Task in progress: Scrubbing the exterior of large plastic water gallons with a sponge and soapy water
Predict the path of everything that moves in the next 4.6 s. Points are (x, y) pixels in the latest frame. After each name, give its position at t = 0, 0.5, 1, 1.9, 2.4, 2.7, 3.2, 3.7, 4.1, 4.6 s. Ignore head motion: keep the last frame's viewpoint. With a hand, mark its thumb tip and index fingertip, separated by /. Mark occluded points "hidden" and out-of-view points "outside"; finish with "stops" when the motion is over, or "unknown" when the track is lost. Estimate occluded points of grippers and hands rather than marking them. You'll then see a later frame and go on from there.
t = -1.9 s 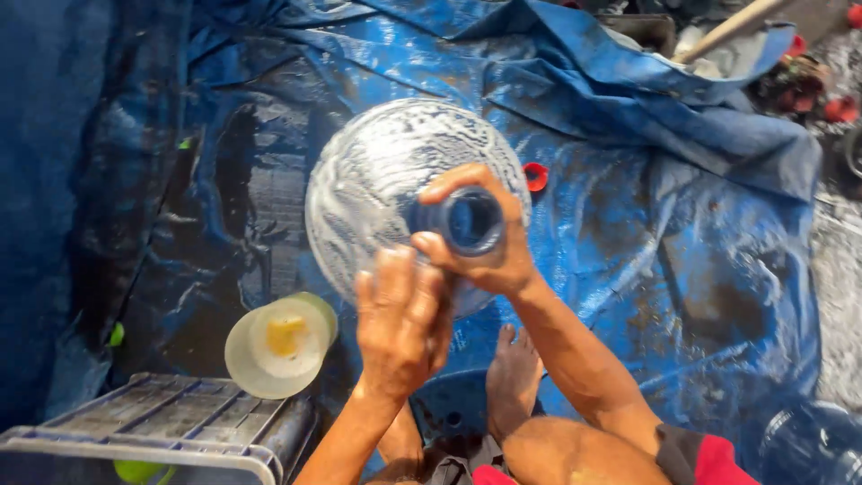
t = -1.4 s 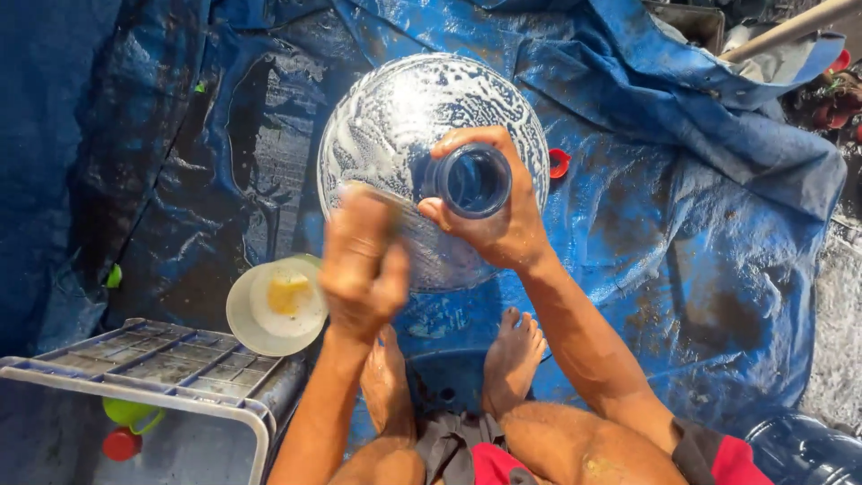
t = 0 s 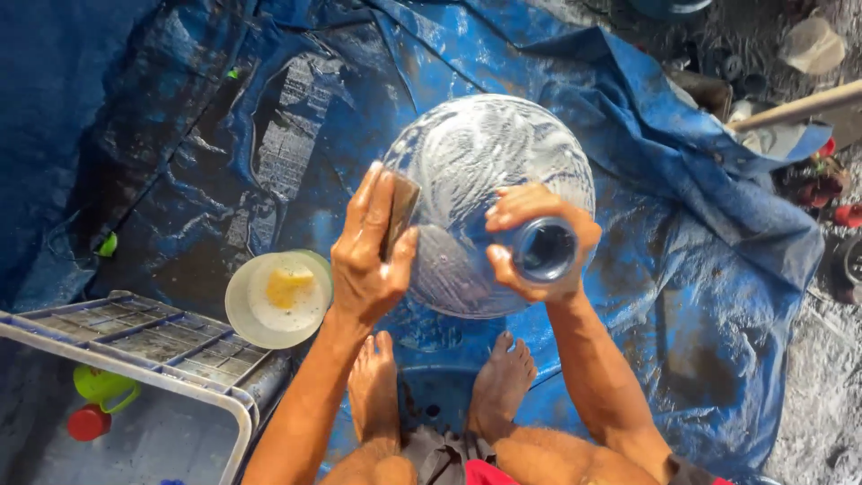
large blue plastic water gallon: (485, 206) (479, 225) (486, 206) (467, 187) (499, 203) (510, 202) (480, 216) (491, 239) stops
brown rectangular scrubber: (399, 213) (433, 190) (430, 212) (482, 269) (277, 287) (279, 285) (431, 179) (448, 192) (400, 180) (387, 200)
left hand: (411, 225)/(389, 176) (441, 214)/(426, 155) (445, 241)/(426, 171) (475, 291)/(492, 257) (278, 287)/(268, 281) (290, 305)/(275, 272) (447, 193)/(443, 144) (454, 214)/(450, 161) (403, 226)/(431, 205) (391, 203)/(375, 175)
right hand: (481, 254)/(501, 228) (561, 256)/(579, 231) (572, 222)/(593, 201) (482, 232)/(526, 173) (643, 219)/(661, 205) (713, 200)/(716, 184) (649, 215)/(661, 192) (666, 217)/(663, 212) (664, 212)/(676, 201) (662, 200)/(668, 193)

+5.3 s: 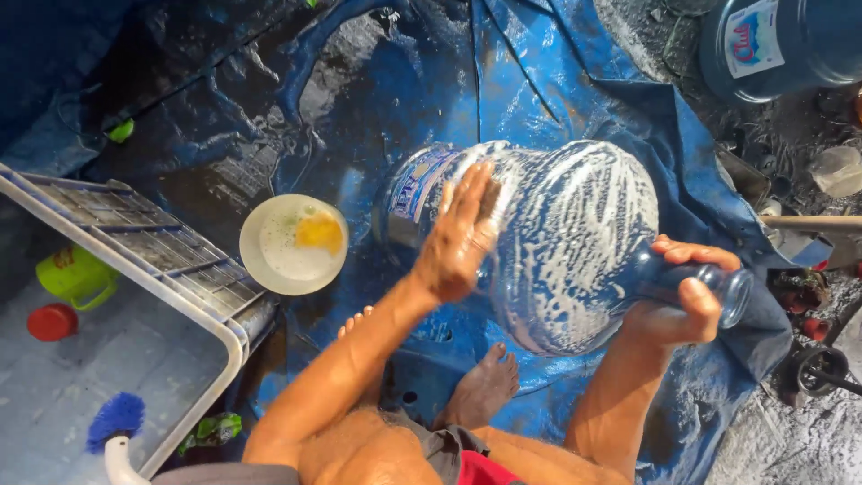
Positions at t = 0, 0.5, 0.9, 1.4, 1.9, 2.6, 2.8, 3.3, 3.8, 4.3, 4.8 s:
large blue plastic water gallon: (532, 240) (543, 225) (551, 216) (560, 210) (553, 219) (530, 226) (535, 232) (536, 245) (547, 224) (540, 224) (528, 247)
brown rectangular scrubber: (488, 202) (506, 211) (461, 178) (487, 229) (513, 193) (454, 164) (442, 178) (286, 250) (309, 239) (506, 224) (511, 201)
left hand: (489, 221)/(489, 166) (509, 234)/(501, 177) (464, 189)/(444, 151) (483, 232)/(467, 179) (518, 209)/(509, 151) (462, 181)/(448, 130) (449, 196)/(439, 144) (292, 249)/(269, 236) (308, 240)/(295, 211) (511, 261)/(494, 194) (506, 230)/(503, 168)
right hand: (691, 289)/(697, 256) (712, 272)/(713, 252) (721, 274)/(728, 261) (730, 274)/(718, 264) (714, 280)/(722, 263) (648, 278)/(671, 251) (666, 290)/(685, 254) (698, 279)/(720, 262) (736, 277)/(754, 272) (703, 287)/(724, 271) (677, 316)/(703, 293)

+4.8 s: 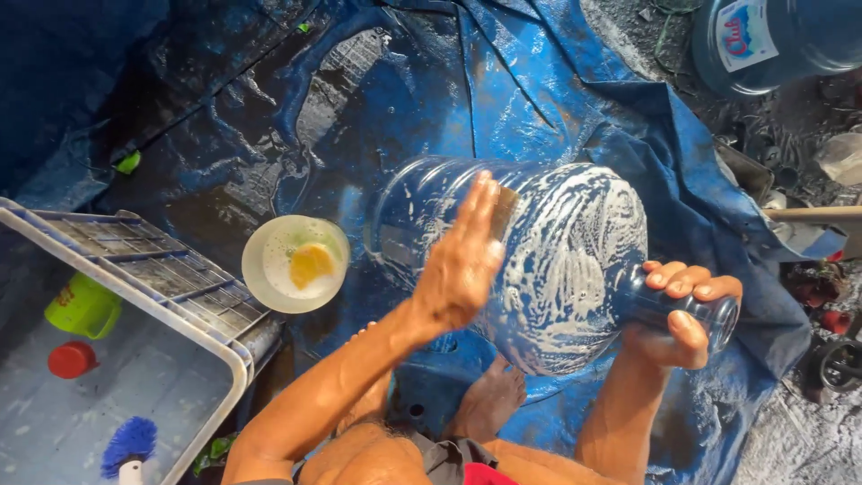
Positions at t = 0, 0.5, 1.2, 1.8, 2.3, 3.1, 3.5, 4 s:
brown rectangular scrubber: (500, 213) (478, 197) (314, 263) (305, 261) (477, 219) (512, 204) (518, 222) (513, 234)
left hand: (496, 242)/(491, 181) (477, 217)/(469, 161) (339, 271)/(308, 249) (326, 266)/(306, 246) (481, 224)/(474, 172) (524, 203)/(497, 149) (527, 215)/(503, 155) (517, 238)/(485, 175)
right hand: (675, 320)/(700, 296) (669, 316)/(693, 289) (693, 324)/(721, 288) (693, 333)/(719, 298) (690, 336)/(715, 301) (693, 329)/(711, 297) (697, 323)/(714, 289) (704, 311)/(721, 277)

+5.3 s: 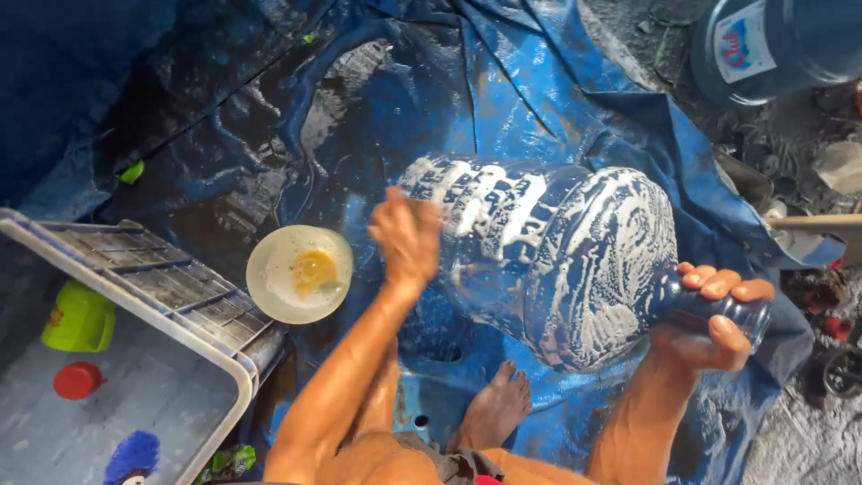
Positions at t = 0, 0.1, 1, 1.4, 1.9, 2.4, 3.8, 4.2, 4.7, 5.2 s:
large blue plastic water gallon: (545, 256) (542, 254) (545, 258) (538, 258) (544, 262) (533, 264) (531, 277) (543, 269) (564, 258) (563, 253)
brown rectangular scrubber: (422, 216) (409, 206) (387, 194) (382, 193) (432, 201) (481, 202) (537, 195) (403, 231) (316, 263) (419, 224)
left hand: (419, 192)/(424, 202) (423, 196)/(385, 177) (410, 180)/(372, 173) (410, 187)/(368, 181) (456, 198)/(411, 179) (499, 199)/(453, 161) (550, 197)/(522, 155) (417, 234)/(407, 223) (338, 261)/(293, 247) (415, 201)/(400, 185)
right hand: (716, 323)/(739, 294) (715, 314)/(740, 284) (723, 331)/(747, 301) (709, 326)/(734, 295) (707, 327)/(731, 298) (701, 322)/(725, 291) (702, 329)/(719, 300) (732, 324)/(744, 285) (740, 346)/(766, 318) (733, 333)/(744, 300)

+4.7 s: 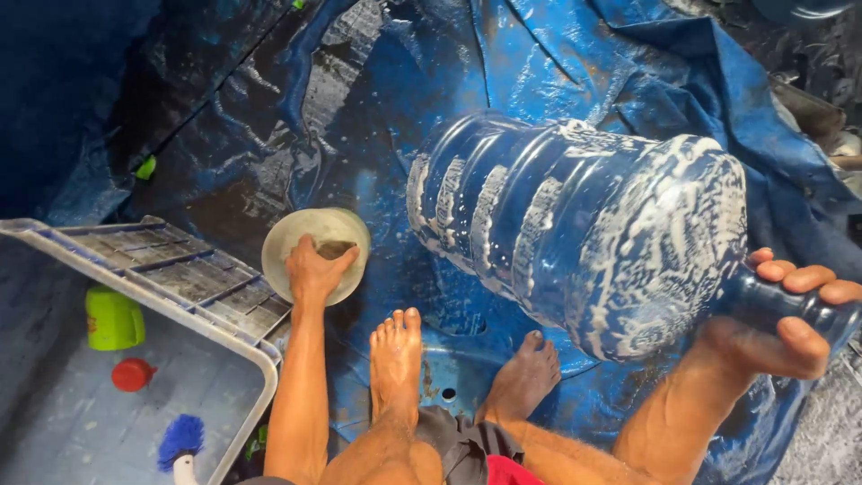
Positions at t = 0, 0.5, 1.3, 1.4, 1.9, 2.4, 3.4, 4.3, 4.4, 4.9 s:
large blue plastic water gallon: (586, 232) (583, 228) (572, 233) (579, 238) (563, 229) (569, 237) (574, 226) (586, 212) (587, 219) (599, 202)
brown rectangular scrubber: (331, 251) (431, 204) (515, 200) (440, 176) (399, 168) (412, 185) (543, 242) (536, 227) (452, 190) (479, 207)
left hand: (353, 247)/(308, 236) (424, 181)/(408, 164) (516, 197)/(494, 142) (454, 169)/(433, 140) (422, 159)/(404, 151) (424, 170)/(407, 154) (541, 247)/(519, 169) (539, 243)/(510, 170) (472, 189)/(442, 151) (501, 222)/(446, 166)
right hand: (791, 324)/(825, 291) (782, 311)/(798, 272) (754, 312)/(779, 274) (756, 312)/(780, 274) (729, 312)/(756, 274) (747, 307)/(771, 269) (762, 297)/(783, 260) (792, 280)/(803, 249) (801, 277)/(806, 247) (852, 261)/(855, 251)

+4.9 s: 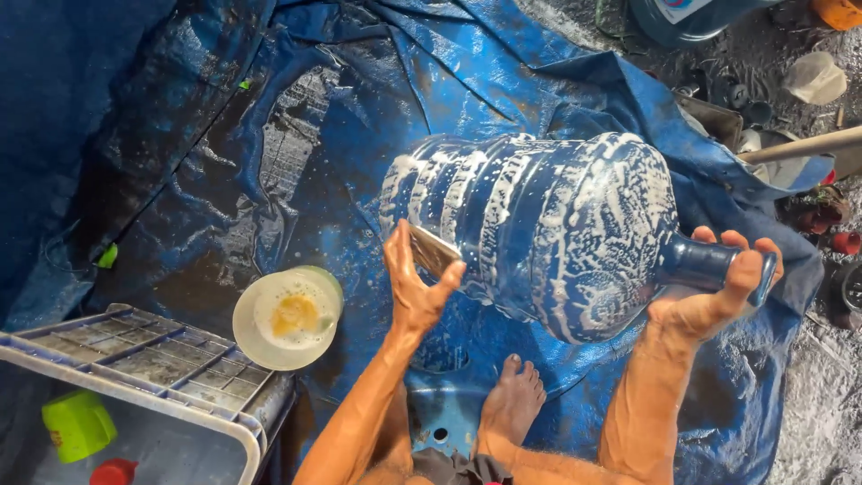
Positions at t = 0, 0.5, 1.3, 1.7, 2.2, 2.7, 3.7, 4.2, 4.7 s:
large blue plastic water gallon: (539, 232) (564, 252) (516, 253) (520, 258) (519, 256) (518, 252) (538, 237) (538, 236) (534, 243)
brown rectangular scrubber: (432, 252) (414, 254) (407, 274) (417, 276) (418, 260) (407, 214) (436, 176) (431, 153) (434, 172)
left hand: (454, 263)/(397, 218) (434, 266)/(388, 216) (414, 291)/(390, 228) (429, 279)/(411, 237) (434, 266)/(428, 222) (428, 232)/(403, 189) (445, 200)/(433, 154) (435, 169)/(433, 135) (443, 191)/(434, 147)
right hand: (750, 255)/(756, 244) (785, 281)/(768, 280) (637, 235)/(676, 244) (459, 250)/(479, 212) (452, 258)/(479, 217) (451, 238)/(476, 201) (460, 211)/(471, 191) (483, 200)/(475, 190) (470, 206)/(470, 189)

